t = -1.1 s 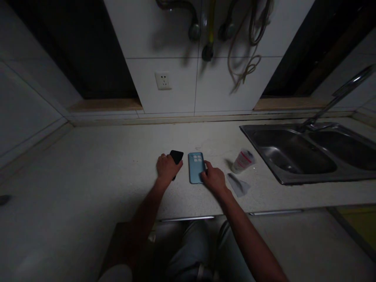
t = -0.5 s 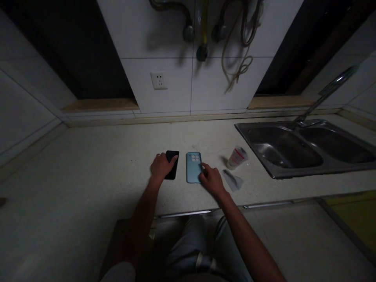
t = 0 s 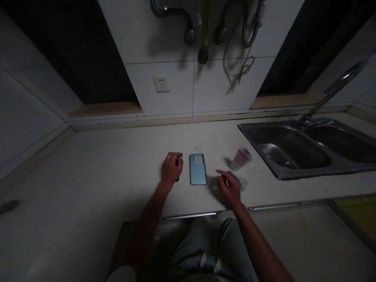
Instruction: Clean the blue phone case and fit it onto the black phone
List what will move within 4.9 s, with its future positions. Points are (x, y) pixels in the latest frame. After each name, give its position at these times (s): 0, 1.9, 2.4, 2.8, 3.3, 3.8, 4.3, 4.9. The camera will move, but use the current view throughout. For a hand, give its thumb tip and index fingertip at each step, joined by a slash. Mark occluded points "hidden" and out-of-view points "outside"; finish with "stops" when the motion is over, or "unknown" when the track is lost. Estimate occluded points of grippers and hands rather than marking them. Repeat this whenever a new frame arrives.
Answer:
clear bottle with pink label: (240, 159) (225, 163) (233, 164) (235, 158) (256, 157) (252, 157) (246, 156) (238, 157)
small grey cleaning cloth: (241, 183) hidden hidden hidden (239, 184) (236, 177) (222, 164) (217, 163)
left hand: (181, 157)/(182, 156) (223, 168)/(218, 165) (227, 174)/(227, 165) (213, 157)/(212, 158) (234, 184)/(243, 178) (229, 178)/(229, 178) (222, 164)/(217, 159) (218, 165)/(219, 157)
right hand: (219, 177)/(217, 171) (231, 156)/(226, 159) (241, 153)/(234, 154) (245, 152)/(243, 150) (263, 155)/(258, 154) (260, 155)/(254, 153) (256, 153)/(253, 151) (237, 157)/(241, 155)

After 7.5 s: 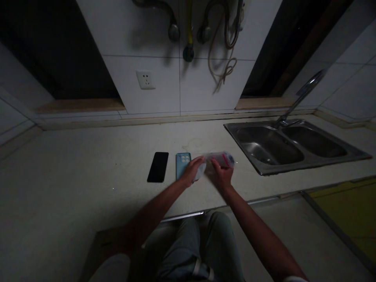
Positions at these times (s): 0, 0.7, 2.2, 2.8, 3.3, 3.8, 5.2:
blue phone case: (183, 167) (183, 167) (184, 169) (189, 170) (189, 168) (191, 164) (188, 162)
clear bottle with pink label: (220, 160) hidden (234, 153) stops
small grey cleaning cloth: (200, 170) (197, 169) (198, 156) (194, 155) (192, 151) (189, 159) (187, 160)
left hand: (204, 157)/(205, 159) (199, 154)/(203, 157) (180, 158)/(178, 156) (189, 153)/(187, 154) (191, 152)/(190, 149) (181, 147)/(191, 146) (181, 147)/(193, 147)

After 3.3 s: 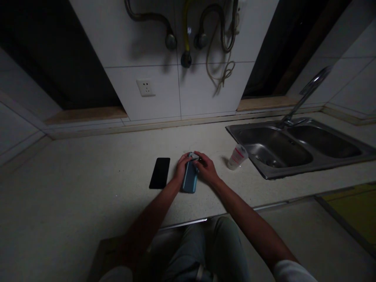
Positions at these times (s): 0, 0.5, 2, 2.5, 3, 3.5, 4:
blue phone case: (190, 175) (193, 170) (190, 167) (193, 167) stops
small grey cleaning cloth: (194, 157) (190, 165) (189, 166) (197, 168) (189, 158) (195, 177) (194, 156)
left hand: (192, 157)/(191, 154) (182, 153)/(193, 151) (183, 152)/(195, 152) (185, 152)/(198, 154) (186, 152)/(196, 153) (183, 153)/(197, 154) (188, 152)/(198, 155)
right hand: (194, 162)/(193, 153) (188, 170)/(183, 161) (189, 168)/(184, 168) (200, 168)/(198, 171) (189, 156)/(185, 156) (196, 182)/(195, 184) (194, 153)/(193, 154)

